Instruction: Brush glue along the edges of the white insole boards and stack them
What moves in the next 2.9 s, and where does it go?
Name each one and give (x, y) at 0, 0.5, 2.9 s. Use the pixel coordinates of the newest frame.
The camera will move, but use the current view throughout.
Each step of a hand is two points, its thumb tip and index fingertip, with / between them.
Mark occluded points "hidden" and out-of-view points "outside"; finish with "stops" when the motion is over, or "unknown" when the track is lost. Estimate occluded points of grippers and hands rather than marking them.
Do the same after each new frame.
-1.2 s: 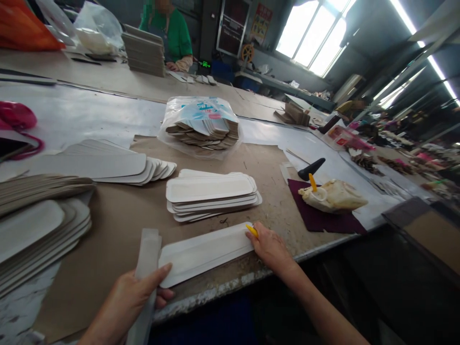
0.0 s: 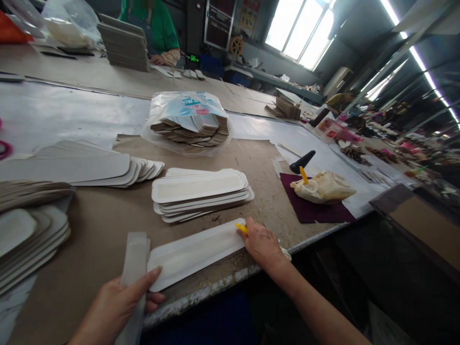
yellow-handled glue brush: (260, 240) (238, 236) (265, 216)
bundle of thin white strips: (134, 286) (134, 282) (119, 245)
white insole board: (197, 254) (196, 254) (201, 218)
left hand: (161, 269)/(157, 282) (162, 267)/(157, 285) (154, 228)/(149, 252)
right hand: (243, 230)/(247, 231) (227, 227)/(224, 229) (251, 188)/(251, 204)

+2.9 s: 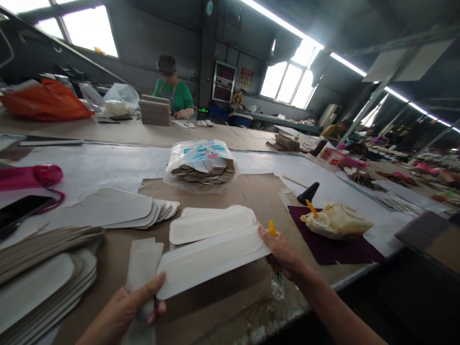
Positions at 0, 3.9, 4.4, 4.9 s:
yellow-handled glue brush: (275, 257) hidden hidden (105, 264)
bundle of thin white strips: (142, 290) hidden hidden outside
white insole board: (213, 260) (220, 216) stops
stack of white insole boards: (115, 211) (97, 213) (88, 193) (204, 292)
right hand: (258, 226)/(259, 243) (108, 221)/(123, 201) (112, 202)/(126, 182) (221, 293)/(217, 280)

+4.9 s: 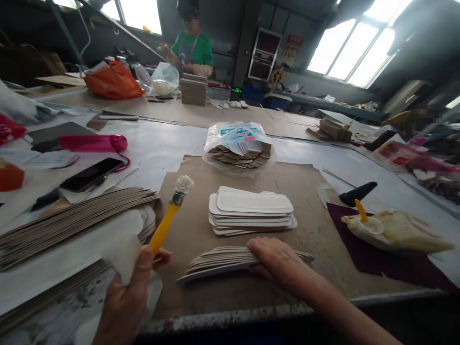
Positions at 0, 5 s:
yellow-handled glue brush: (167, 218) (365, 263)
bundle of thin white strips: (129, 273) (200, 299)
stack of white insole boards: (241, 262) (265, 274)
left hand: (151, 250)/(160, 252) (200, 313)/(208, 283)
right hand: (254, 267)/(251, 255) (359, 256)/(352, 247)

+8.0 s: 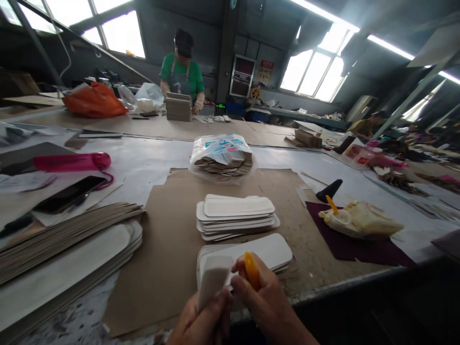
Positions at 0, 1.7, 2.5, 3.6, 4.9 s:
yellow-handled glue brush: (253, 274) (242, 255) (227, 249) (295, 247) (309, 255)
bundle of thin white strips: (213, 287) outside (206, 320) hidden (207, 318)
thin white strip: hidden (237, 276) (234, 268) (239, 263) (244, 261)
left hand: (227, 288)/(232, 313) (177, 329)/(197, 326) (191, 300)/(205, 303) unknown
right hand: (235, 275)/(240, 279) (228, 270)/(242, 272) (220, 264)/(232, 260) (275, 246)/(281, 246) (292, 244)/(290, 248)

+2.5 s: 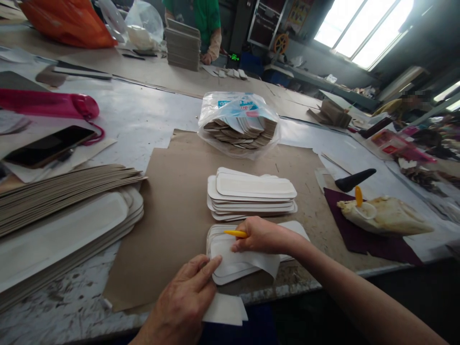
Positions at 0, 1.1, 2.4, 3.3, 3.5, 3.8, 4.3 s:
yellow-handled glue brush: (243, 235) (318, 240) (333, 251) (313, 261) (324, 258) (331, 259) (337, 274)
bundle of thin white strips: (219, 310) hidden (218, 304) (183, 268) (183, 265) (176, 256) (172, 289)
white insole board: (257, 247) (257, 247) (257, 247) (245, 263) (246, 261) (249, 260) (254, 265)
thin white strip: (250, 257) (252, 247) (259, 247) (243, 259) (243, 256) (246, 255) (251, 258)
right hand: (234, 250)/(248, 248) (294, 235)/(299, 235) (315, 237)/(310, 239) (303, 250)/(292, 238) (309, 243)/(299, 240) (305, 245)/(308, 248) (307, 253)/(299, 254)

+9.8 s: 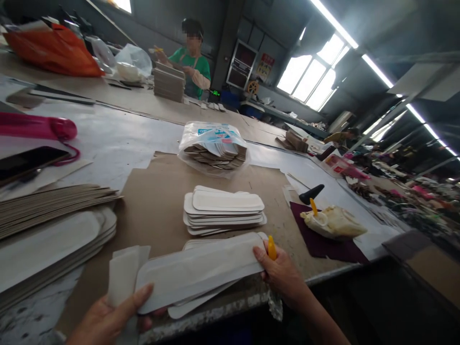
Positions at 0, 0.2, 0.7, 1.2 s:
yellow-handled glue brush: (273, 275) (277, 270) (279, 259) (256, 242)
bundle of thin white strips: hidden (127, 310) (120, 321) (70, 326)
white insole board: (201, 271) (211, 266) (214, 269) (189, 261)
thin white strip: (201, 268) (211, 263) (214, 266) (189, 258)
right hand: (254, 246)/(261, 258) (255, 251)/(260, 260) (257, 250)/(259, 257) (236, 233)/(239, 247)

